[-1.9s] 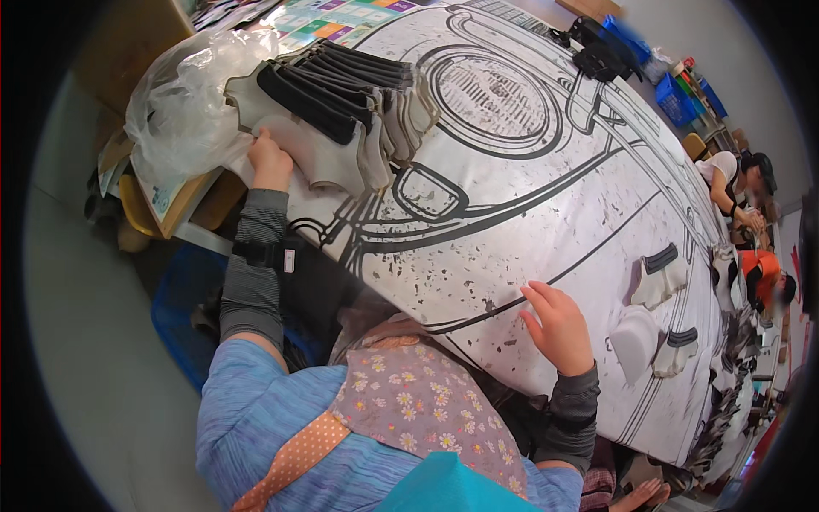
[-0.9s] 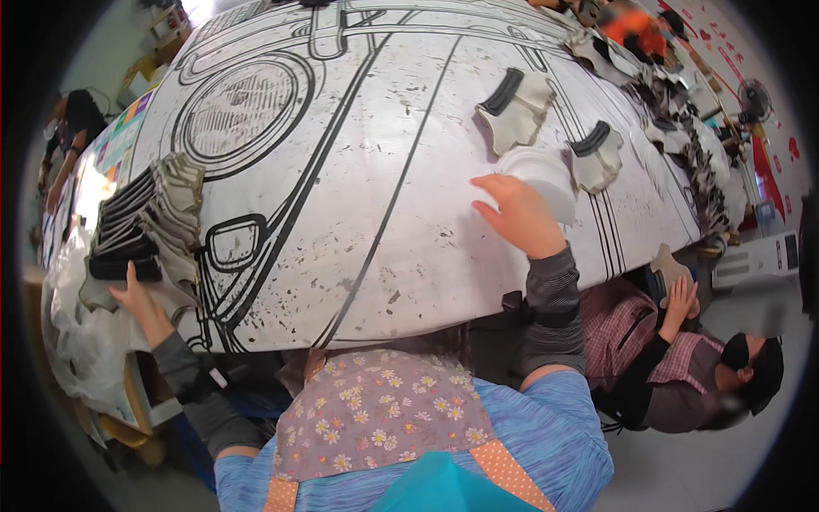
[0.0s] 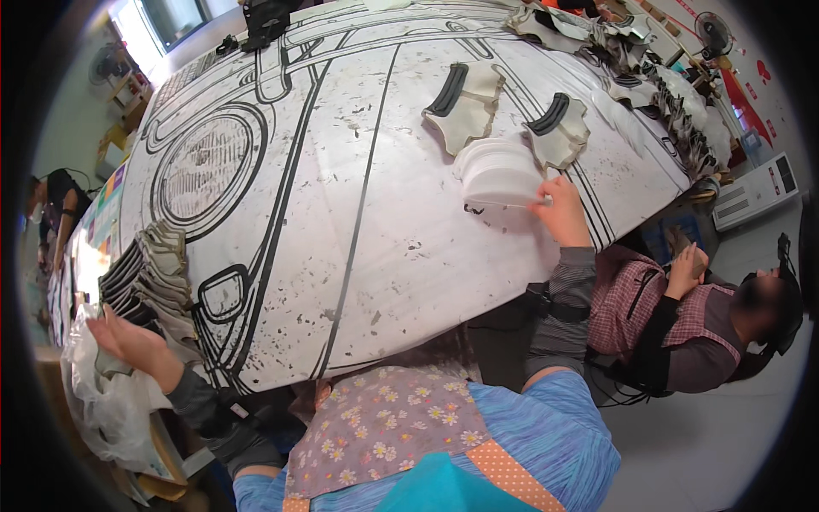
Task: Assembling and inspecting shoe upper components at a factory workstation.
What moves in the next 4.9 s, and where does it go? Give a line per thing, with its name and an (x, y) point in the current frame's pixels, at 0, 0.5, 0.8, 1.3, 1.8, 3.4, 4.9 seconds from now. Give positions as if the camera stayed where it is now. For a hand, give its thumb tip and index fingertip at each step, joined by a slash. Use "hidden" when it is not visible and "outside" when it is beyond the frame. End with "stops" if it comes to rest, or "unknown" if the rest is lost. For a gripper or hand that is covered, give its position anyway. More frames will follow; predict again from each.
white half-moon heel stiffener: (502, 189) (402, 229) (326, 256) (251, 219) (222, 215) (306, 262) (318, 281)
beige shoe upper with black padded collar: (465, 106) (465, 106) (465, 106) (479, 94) (284, 230) (286, 238) (305, 252)
left hand: (105, 308)/(91, 315) (272, 264)/(268, 225) (298, 264)/(298, 250) (218, 240)/(227, 237) (199, 241)/(211, 238) (281, 267)/(275, 265) (302, 296)/(304, 262)
right hand: (534, 206)/(542, 192) (448, 226)/(447, 219) (351, 242)/(363, 241) (441, 122)/(447, 117) (277, 185)/(279, 176) (340, 247)/(353, 259) (358, 281)/(387, 285)

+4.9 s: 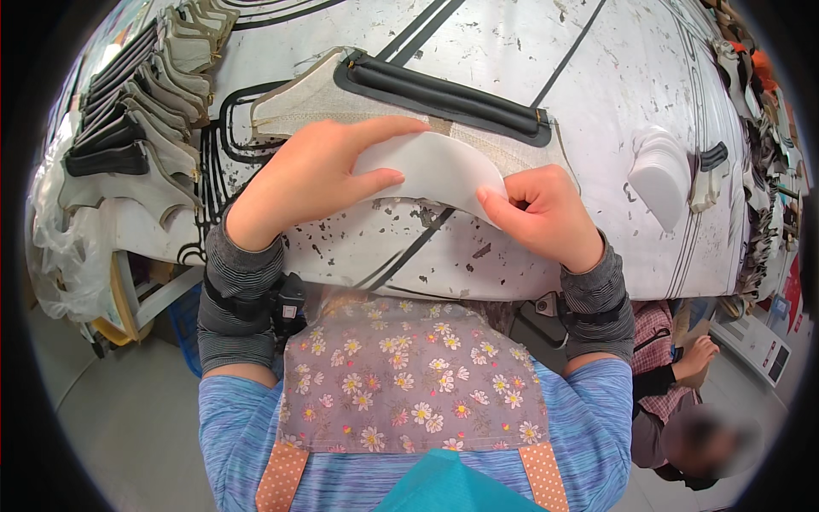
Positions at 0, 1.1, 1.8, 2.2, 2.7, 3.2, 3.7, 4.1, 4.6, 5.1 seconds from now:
white half-moon heel stiffener: (429, 166) (426, 168) (428, 166) (425, 166) (426, 167) (426, 167) (419, 162) (391, 133) (393, 153) (408, 149)
beige shoe upper with black padded collar: (433, 118) (434, 118) (435, 118) (434, 120) (435, 121) (434, 121) (431, 118) (398, 99) (393, 100) (407, 104)
left hand: (391, 175)/(416, 126) (384, 165)/(418, 120) (388, 167)/(417, 120) (386, 167)/(415, 119) (386, 166)/(415, 117) (388, 165)/(415, 118) (390, 162)/(408, 110) (389, 154)/(377, 98) (274, 77)/(247, 120) (352, 98)/(327, 80)
right hand: (485, 197)/(513, 220) (477, 200)/(502, 215) (472, 199)/(501, 209) (479, 196)/(504, 202) (479, 189)/(495, 206) (474, 187)/(502, 207) (469, 194)/(494, 201) (392, 152)/(399, 98) (394, 143)/(389, 110) (407, 128)/(416, 102)

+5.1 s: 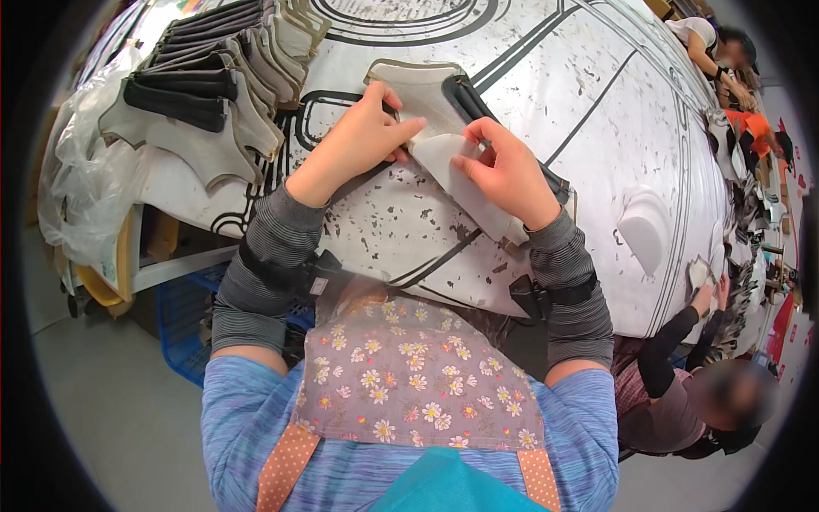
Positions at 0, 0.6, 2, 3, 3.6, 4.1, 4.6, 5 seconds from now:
white half-moon heel stiffener: (454, 177) (445, 167) (449, 169) (451, 105) (461, 117) (454, 117) (455, 114) (464, 116)
beige shoe upper with black padded collar: (461, 141) (465, 139) (469, 141) (460, 71) (467, 85) (467, 83) (470, 82) (481, 83)
left hand: (420, 125)/(399, 106) (413, 119)/(402, 98) (436, 149)/(427, 140) (423, 96)/(438, 106) (442, 121)/(450, 127) (429, 109)/(430, 124) (437, 113)/(431, 134) (431, 101)/(436, 124)
right hand: (458, 159)/(468, 141) (445, 156)/(468, 144) (448, 149)/(475, 136) (506, 111)/(485, 123) (468, 131)/(452, 136) (464, 131)/(446, 139) (464, 131)/(449, 139) (475, 127)/(460, 144)

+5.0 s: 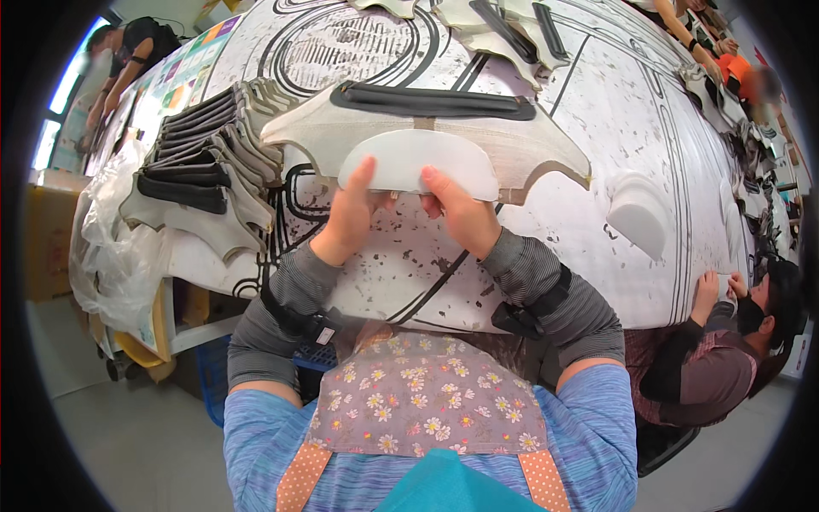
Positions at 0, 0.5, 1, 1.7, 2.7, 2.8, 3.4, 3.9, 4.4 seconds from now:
white half-moon heel stiffener: (417, 160) (385, 157) (400, 160) (395, 157) (407, 146) (409, 149) (399, 153) (409, 152) (412, 157)
beige shoe upper with black padded collar: (424, 125) (391, 119) (405, 129) (399, 122) (411, 112) (414, 114) (399, 118) (406, 117) (409, 122)
left hand: (386, 155)/(395, 173) (316, 155)/(338, 140) (370, 149)/(375, 152) (361, 152)/(374, 155) (335, 139)/(374, 152) (338, 140)/(372, 154) (351, 139)/(370, 143) (379, 155)/(392, 161) (395, 168)/(398, 180)
right hand: (427, 167)/(419, 185) (457, 146)/(438, 159) (432, 173)/(438, 166) (442, 149)/(448, 165) (469, 136)/(452, 146) (468, 138)/(450, 147) (435, 158)/(424, 164) (442, 152)/(432, 157) (422, 164)/(413, 174)

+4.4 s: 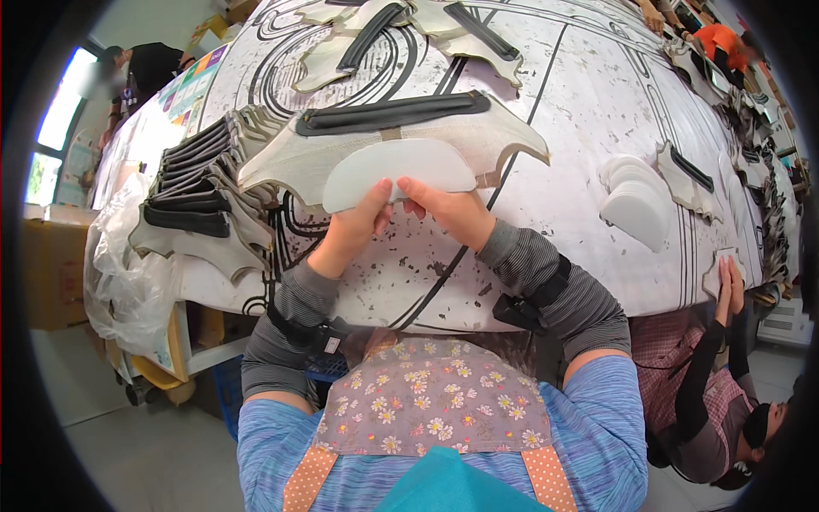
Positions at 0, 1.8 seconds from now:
white half-moon heel stiffener: (398, 168) (436, 185)
beige shoe upper with black padded collar: (392, 134) (387, 173)
left hand: (383, 180)/(388, 191) (346, 175)/(384, 160)
right hand: (407, 174)/(400, 184) (446, 143)/(438, 140)

